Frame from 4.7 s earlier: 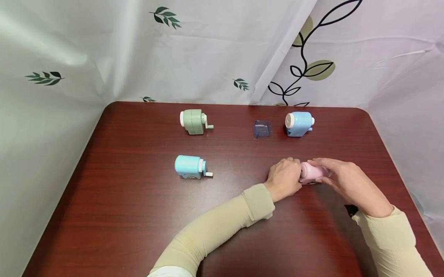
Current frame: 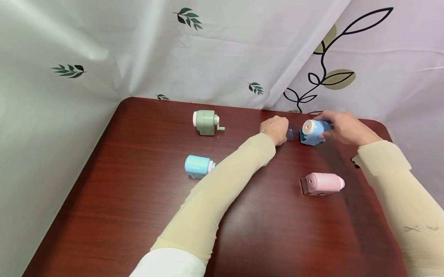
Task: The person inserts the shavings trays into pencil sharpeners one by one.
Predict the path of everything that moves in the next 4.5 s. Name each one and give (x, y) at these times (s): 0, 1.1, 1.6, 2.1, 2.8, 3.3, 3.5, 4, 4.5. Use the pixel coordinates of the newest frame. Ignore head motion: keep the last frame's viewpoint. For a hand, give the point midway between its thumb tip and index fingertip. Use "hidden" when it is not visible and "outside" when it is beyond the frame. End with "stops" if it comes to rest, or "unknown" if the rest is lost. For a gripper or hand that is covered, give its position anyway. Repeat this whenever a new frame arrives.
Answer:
translucent blue shavings tray: (288, 135) (299, 134) hidden hidden hidden hidden hidden hidden hidden
left hand: (283, 134) (293, 137) (297, 137) (299, 138) (303, 138) (303, 138) (303, 138) (303, 138) (296, 129)

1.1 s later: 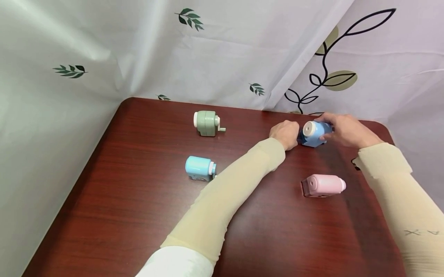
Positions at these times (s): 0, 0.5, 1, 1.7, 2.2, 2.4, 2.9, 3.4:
left hand: (294, 138) (298, 138) (300, 139) (304, 139) (305, 139) (304, 139) (304, 139) (297, 130)

